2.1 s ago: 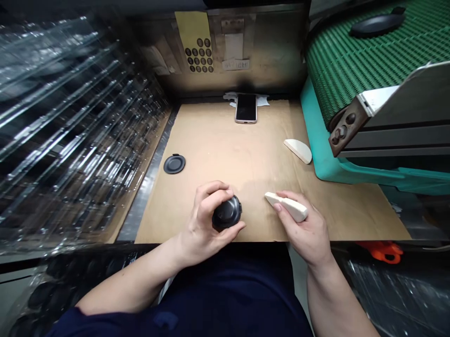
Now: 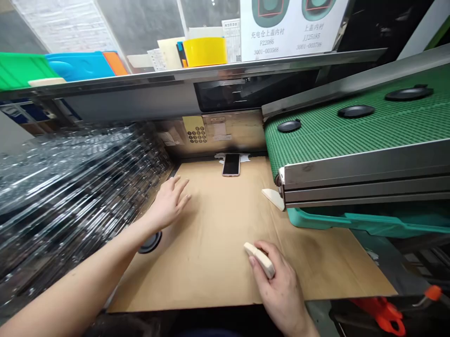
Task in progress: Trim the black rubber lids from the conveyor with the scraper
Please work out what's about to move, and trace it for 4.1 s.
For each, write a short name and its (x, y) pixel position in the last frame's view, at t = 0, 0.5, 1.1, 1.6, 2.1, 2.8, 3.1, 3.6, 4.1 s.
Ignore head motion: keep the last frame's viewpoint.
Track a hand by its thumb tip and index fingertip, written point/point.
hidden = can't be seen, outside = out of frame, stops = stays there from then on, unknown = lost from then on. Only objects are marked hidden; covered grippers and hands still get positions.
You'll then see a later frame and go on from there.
white half-round scraper: (260, 259) (257, 260) (265, 258) (269, 257) (232, 281) (205, 281) (204, 271) (193, 294) (202, 267)
black rubber lid: (289, 125) (289, 125) (230, 210) (211, 263) (209, 266) (204, 265) stops
left hand: (191, 195)/(190, 182) (288, 131)/(282, 112) (237, 209)/(231, 197) (208, 243)/(230, 245) (203, 244)/(228, 239) (200, 245)/(217, 253) (193, 240)/(217, 253) (193, 239)/(216, 251) (188, 239)/(214, 254)
right hand: (256, 259)/(255, 249) (258, 260)/(252, 256) (262, 260)/(259, 249) (268, 252)/(276, 243) (228, 283)/(228, 270) (206, 286)/(204, 279) (203, 282)/(202, 278) (203, 295)/(198, 295) (204, 280)/(204, 278)

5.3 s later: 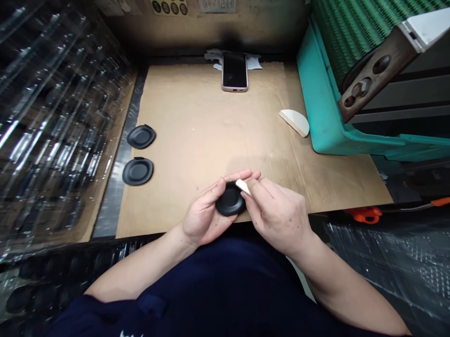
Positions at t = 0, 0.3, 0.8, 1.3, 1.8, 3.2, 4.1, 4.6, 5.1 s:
white half-round scraper: (243, 187) (245, 186) (229, 211) (245, 192) (237, 190) (233, 208) (235, 209) (232, 218) (224, 218)
left hand: (223, 176)/(248, 173) (224, 175)/(250, 174) (216, 173)/(240, 176) (219, 177)/(247, 169) (226, 180)/(252, 174) (226, 180)/(252, 177) (221, 178)/(246, 178) (221, 176)/(241, 179) (221, 176)/(240, 179)
right hand: (248, 195)/(246, 193) (248, 198)/(245, 192) (233, 217)/(230, 210) (251, 194)/(245, 188) (250, 195)/(238, 188) (247, 208)/(234, 207) (242, 213)/(235, 209) (240, 221)/(229, 215) (238, 223)/(227, 215)

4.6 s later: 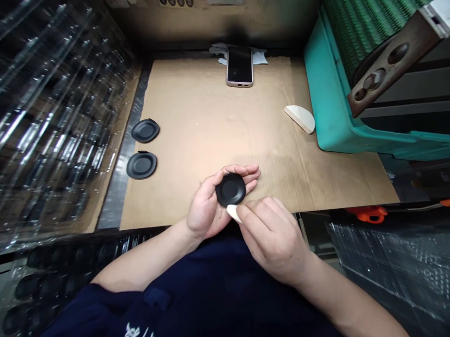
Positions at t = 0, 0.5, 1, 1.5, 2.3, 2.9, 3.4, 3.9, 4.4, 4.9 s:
white half-round scraper: (234, 213) (226, 213) (243, 212) (271, 216) (250, 202) (254, 189) (236, 205) (222, 210) (237, 219) (276, 184)
left hand: (223, 171)/(243, 174) (224, 171)/(243, 174) (223, 170)/(243, 172) (204, 162)/(251, 167) (227, 175)/(252, 169) (224, 172)/(250, 167) (212, 167)/(247, 180) (205, 165)/(246, 179) (207, 165)/(243, 176) (218, 170)/(248, 170)
right hand: (242, 216)/(231, 209) (240, 218)/(229, 209) (247, 215)/(239, 209) (264, 215)/(266, 207) (251, 204)/(246, 195) (254, 192)/(251, 183) (231, 210)/(228, 198) (227, 212)/(223, 201) (237, 224)/(230, 212) (270, 183)/(270, 176)

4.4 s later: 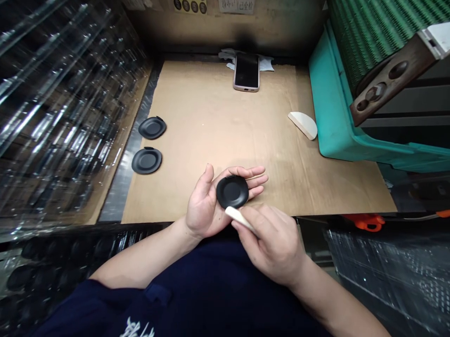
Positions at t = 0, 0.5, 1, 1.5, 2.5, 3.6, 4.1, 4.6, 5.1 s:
white half-round scraper: (240, 219) (279, 187) (293, 184) (292, 186) (290, 187) (287, 182) (300, 188) (273, 209) (247, 198)
black rubber lid: (232, 192) (235, 193) (240, 193) (189, 184) (150, 161) hidden (142, 162) stops
black rubber lid: hidden hidden hidden hidden outside outside (272, 187) (237, 194) (232, 195)
left hand: (213, 164)/(248, 177) (223, 170)/(252, 171) (251, 211)/(235, 160) (194, 176)/(192, 167) (161, 162)/(145, 136) outside (263, 196)/(265, 154) (227, 174)/(255, 169) (225, 179)/(253, 175)
right hand: (239, 224)/(233, 211) (273, 186)/(274, 179) (285, 175)/(290, 170) (284, 179)/(289, 173) (285, 181)/(285, 176) (285, 183)/(284, 177) (292, 186)/(294, 179) (265, 209)/(266, 195) (248, 202)/(244, 197)

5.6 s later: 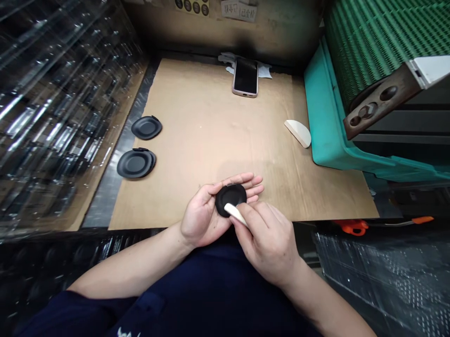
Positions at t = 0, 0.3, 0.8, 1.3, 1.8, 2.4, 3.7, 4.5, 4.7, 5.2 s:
white half-round scraper: (236, 213) (243, 211) (227, 210) (227, 212) (234, 199) (222, 217) (230, 223) (243, 208) (238, 200) (226, 229)
left hand: (224, 183)/(253, 178) (222, 183)/(249, 183) (215, 172)/(250, 188) (214, 171)/(250, 187) (211, 172)/(251, 187) (212, 175)/(241, 183) (219, 173)/(252, 183) (229, 182)/(254, 183) (229, 181)/(254, 184) (219, 174)/(244, 176)
right hand: (240, 213)/(235, 204) (242, 211)/(238, 204) (231, 213)/(226, 205) (232, 216)/(225, 211) (232, 205)/(230, 197) (228, 217)/(225, 211) (236, 225)/(230, 217) (247, 211)/(243, 212) (243, 207)/(239, 206) (235, 242)/(219, 232)

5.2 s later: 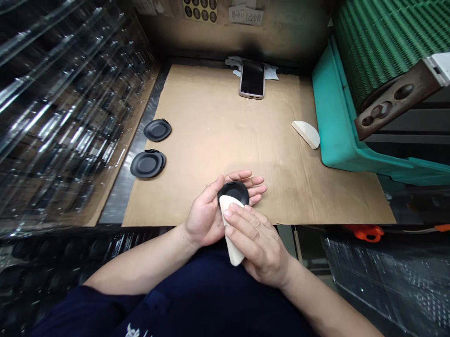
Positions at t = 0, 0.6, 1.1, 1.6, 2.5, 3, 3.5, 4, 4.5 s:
white half-round scraper: (232, 229) (223, 237) (248, 221) (249, 214) (280, 206) (250, 198) (247, 197) (269, 199) (257, 203)
black rubber lid: (233, 196) (235, 201) (233, 200) (233, 202) (236, 201) stops
left hand: (225, 174)/(250, 176) (210, 170)/(253, 186) (230, 181)/(254, 178) (230, 179)/(256, 180) (229, 180)/(256, 176) (233, 181)/(258, 180) (236, 182)/(259, 182) (231, 177)/(260, 180) (230, 177)/(261, 179)
right hand: (241, 242)/(226, 232) (234, 248)/(214, 229) (256, 236)/(236, 218) (256, 233)/(239, 213) (275, 208)/(273, 199) (258, 200)/(249, 192) (262, 202)/(250, 195) (268, 203)/(261, 192) (264, 205)/(257, 196)

